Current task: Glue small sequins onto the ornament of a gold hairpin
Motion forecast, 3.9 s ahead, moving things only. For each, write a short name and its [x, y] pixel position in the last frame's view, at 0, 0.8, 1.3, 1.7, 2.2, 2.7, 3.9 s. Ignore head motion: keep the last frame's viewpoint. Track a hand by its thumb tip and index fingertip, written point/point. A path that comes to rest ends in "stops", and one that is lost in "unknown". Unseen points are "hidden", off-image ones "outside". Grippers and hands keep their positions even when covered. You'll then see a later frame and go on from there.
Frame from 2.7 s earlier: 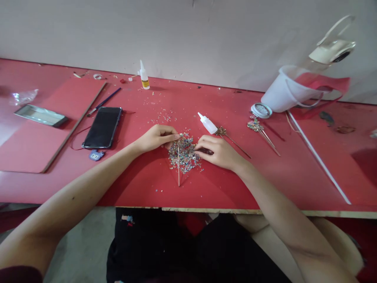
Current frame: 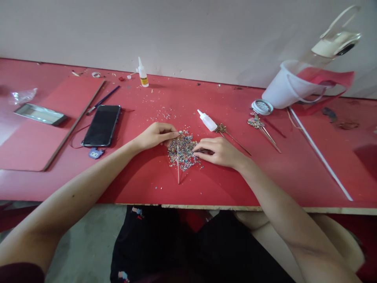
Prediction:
gold hairpin with ornament: [178, 156] [178, 156] [178, 156] [179, 157] [178, 157] [176, 154] [170, 151]
left hand: [180, 135]/[174, 142] [180, 135]/[174, 142] [180, 135]/[175, 142] [181, 135]/[175, 142] [181, 135]/[174, 142] [177, 131]/[172, 138] [171, 129]/[169, 135]
right hand: [196, 155]/[193, 153] [197, 153]/[193, 153] [197, 155]/[194, 155] [197, 154]/[194, 154] [198, 150]/[196, 150] [189, 161]/[187, 159] [178, 137]/[179, 140]

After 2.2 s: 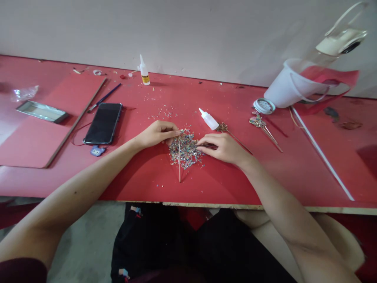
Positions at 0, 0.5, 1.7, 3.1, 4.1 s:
gold hairpin with ornament: [180, 155] [177, 152] [171, 149] stops
left hand: [182, 133]/[176, 140] [178, 130]/[174, 137] [173, 127]/[170, 133] stops
right hand: [199, 148]/[197, 148] [190, 159]/[188, 157] [180, 135]/[180, 139] [189, 146]/[190, 154] [190, 160]/[191, 168]

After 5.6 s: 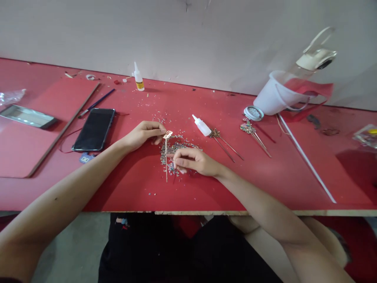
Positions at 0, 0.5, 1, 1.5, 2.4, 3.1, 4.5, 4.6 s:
right hand: [175, 164]/[178, 170] [180, 165]/[183, 172] [185, 157]/[186, 162] [183, 168]/[186, 172] [186, 150]/[186, 149] [185, 158]/[184, 158] [186, 153]/[186, 155] [186, 151]/[188, 153]

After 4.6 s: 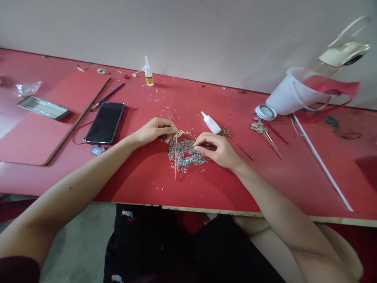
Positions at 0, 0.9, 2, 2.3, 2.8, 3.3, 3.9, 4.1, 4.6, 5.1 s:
gold hairpin with ornament: [176, 153] [183, 164] stops
left hand: [177, 131]/[174, 137] [185, 141]/[181, 149] stops

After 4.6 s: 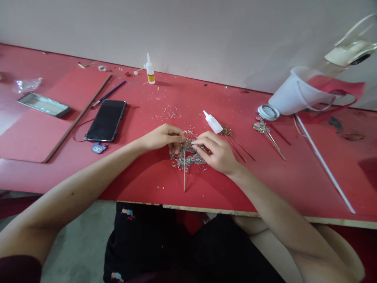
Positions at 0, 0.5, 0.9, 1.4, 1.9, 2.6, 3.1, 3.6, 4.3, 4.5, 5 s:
gold hairpin with ornament: [184, 164] [184, 164] [184, 164] [184, 161] [187, 160] stops
left hand: [187, 140]/[184, 147] [186, 140]/[183, 147] [187, 140]/[183, 147] [188, 139]/[184, 146] [173, 123]/[174, 123] [124, 119]/[105, 97] [103, 118]/[93, 106] [99, 129]/[93, 118] [98, 127]/[92, 116] [102, 130]/[92, 115] [103, 132]/[92, 116]
right hand: [196, 147]/[193, 147] [197, 146]/[193, 146] [197, 146]/[194, 146] [196, 140]/[196, 144] [196, 139]/[197, 143] [203, 137]/[201, 142] [203, 136]/[201, 141] stops

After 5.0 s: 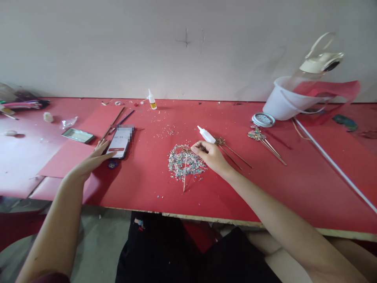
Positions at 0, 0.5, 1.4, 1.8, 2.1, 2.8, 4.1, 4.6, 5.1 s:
left hand: [117, 151]/[110, 140] [106, 147]/[101, 138] [180, 155]/[184, 148] [180, 154]/[183, 149] [176, 153]/[179, 149] stops
right hand: [192, 147]/[194, 152] [193, 147]/[195, 152] [189, 149]/[191, 153] [188, 150]/[189, 153] [198, 144]/[193, 148] [199, 157]/[196, 157] [200, 147]/[197, 150] [196, 169]/[193, 171] [196, 171]/[195, 171]

